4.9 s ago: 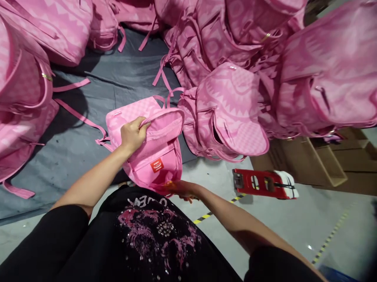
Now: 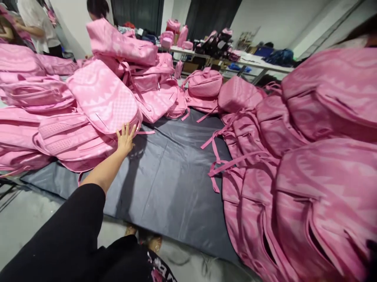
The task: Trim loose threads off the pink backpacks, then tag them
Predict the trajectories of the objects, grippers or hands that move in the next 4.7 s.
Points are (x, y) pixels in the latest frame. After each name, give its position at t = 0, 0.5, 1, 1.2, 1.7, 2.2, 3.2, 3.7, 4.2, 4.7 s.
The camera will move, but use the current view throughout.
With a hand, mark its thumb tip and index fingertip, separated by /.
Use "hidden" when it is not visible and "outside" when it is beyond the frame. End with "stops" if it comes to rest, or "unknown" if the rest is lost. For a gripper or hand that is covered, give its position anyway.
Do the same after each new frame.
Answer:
yellow air blow gun: hidden hidden (231, 263) (201, 252) (232, 222) (191, 225) (274, 254) (267, 270) outside (175, 260)
pink patterned backpack: (103, 98) (150, 113) (180, 190) (199, 213) (191, 207) (183, 201) (186, 196) (191, 203) (190, 207) (195, 207)
left hand: (134, 142)/(135, 124) (152, 92)/(153, 81) (140, 190)/(140, 194) (157, 224)/(156, 210) (173, 217)/(168, 194) (151, 194)/(155, 205) (182, 229)/(185, 215) (188, 237)/(189, 219) (156, 195)/(154, 198) (160, 192)/(164, 201)

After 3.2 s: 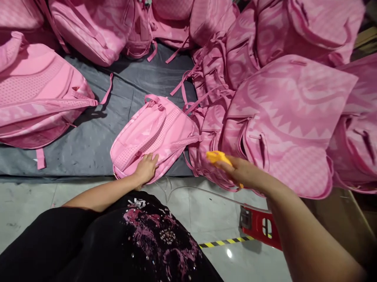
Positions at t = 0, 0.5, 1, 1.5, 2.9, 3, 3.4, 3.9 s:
yellow air blow gun: (218, 158) (212, 169) (167, 199) (153, 186) (157, 232) (147, 217) (144, 207) (154, 218)
pink patterned backpack: (153, 137) (156, 139) (157, 145) (161, 143) (160, 146) (160, 144) (157, 145) (149, 133)
left hand: (156, 166)/(158, 155) (160, 169)/(161, 157) (128, 147)/(126, 150) (131, 143)/(137, 150) (137, 152)/(141, 154) (138, 157)/(140, 155) (137, 180)/(155, 172) (128, 155)/(131, 148)
right hand: (216, 162)/(216, 167) (204, 174)/(202, 171) (167, 209)/(168, 209) (154, 194)/(156, 190) (154, 233)/(155, 227) (146, 226)/(146, 223) (143, 213)/(144, 212) (148, 219)/(153, 205)

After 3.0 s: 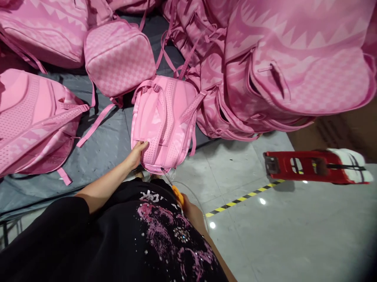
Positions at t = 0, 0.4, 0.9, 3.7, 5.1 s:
yellow air blow gun: (177, 194) (171, 187) (185, 192) (180, 152) (191, 156)
pink patterned backpack: (164, 123) (162, 127) (150, 116) (147, 126) (151, 124)
left hand: (147, 143)/(149, 142) (156, 166)/(169, 153) (138, 145)/(138, 137) (136, 118)/(139, 114) (137, 105)/(136, 107)
right hand: (179, 202)/(178, 200) (173, 192)/(173, 192) (179, 194)/(179, 182) (178, 146)/(177, 156) (187, 155)/(185, 163)

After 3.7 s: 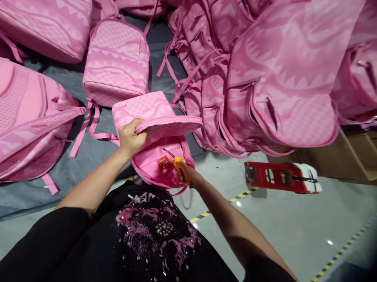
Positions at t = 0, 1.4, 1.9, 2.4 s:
yellow air blow gun: (179, 164) (190, 169) (172, 179) (177, 137)
left hand: (142, 131)/(145, 126) (144, 118)/(143, 119) (141, 121)/(140, 122) (175, 183)/(177, 177)
right hand: (178, 158)/(176, 168) (186, 168)/(183, 175) (176, 176)/(183, 181) (170, 137)/(184, 142)

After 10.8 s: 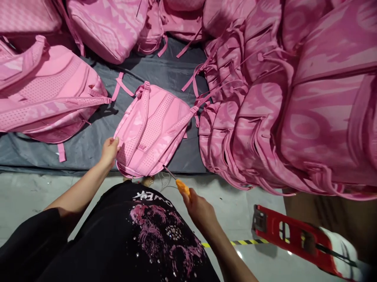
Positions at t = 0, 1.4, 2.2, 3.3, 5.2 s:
yellow air blow gun: (183, 188) (178, 177) (160, 189) (169, 186) hidden
pink patterned backpack: hidden (160, 126) (160, 125) (156, 125) (159, 135)
right hand: (183, 192)/(186, 195) (175, 179)/(178, 182) (159, 194)/(163, 197) (168, 193)/(167, 191) unknown

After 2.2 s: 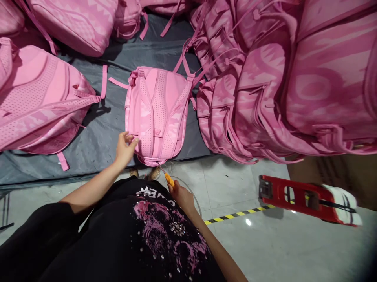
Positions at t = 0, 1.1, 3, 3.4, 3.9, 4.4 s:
yellow air blow gun: (169, 180) (177, 176) hidden (177, 173) (182, 152) (164, 145)
pink patterned backpack: (157, 115) (154, 117) (158, 127) (156, 128) (159, 125) (159, 123)
right hand: (169, 185)/(173, 187) (178, 182)/(176, 181) unknown

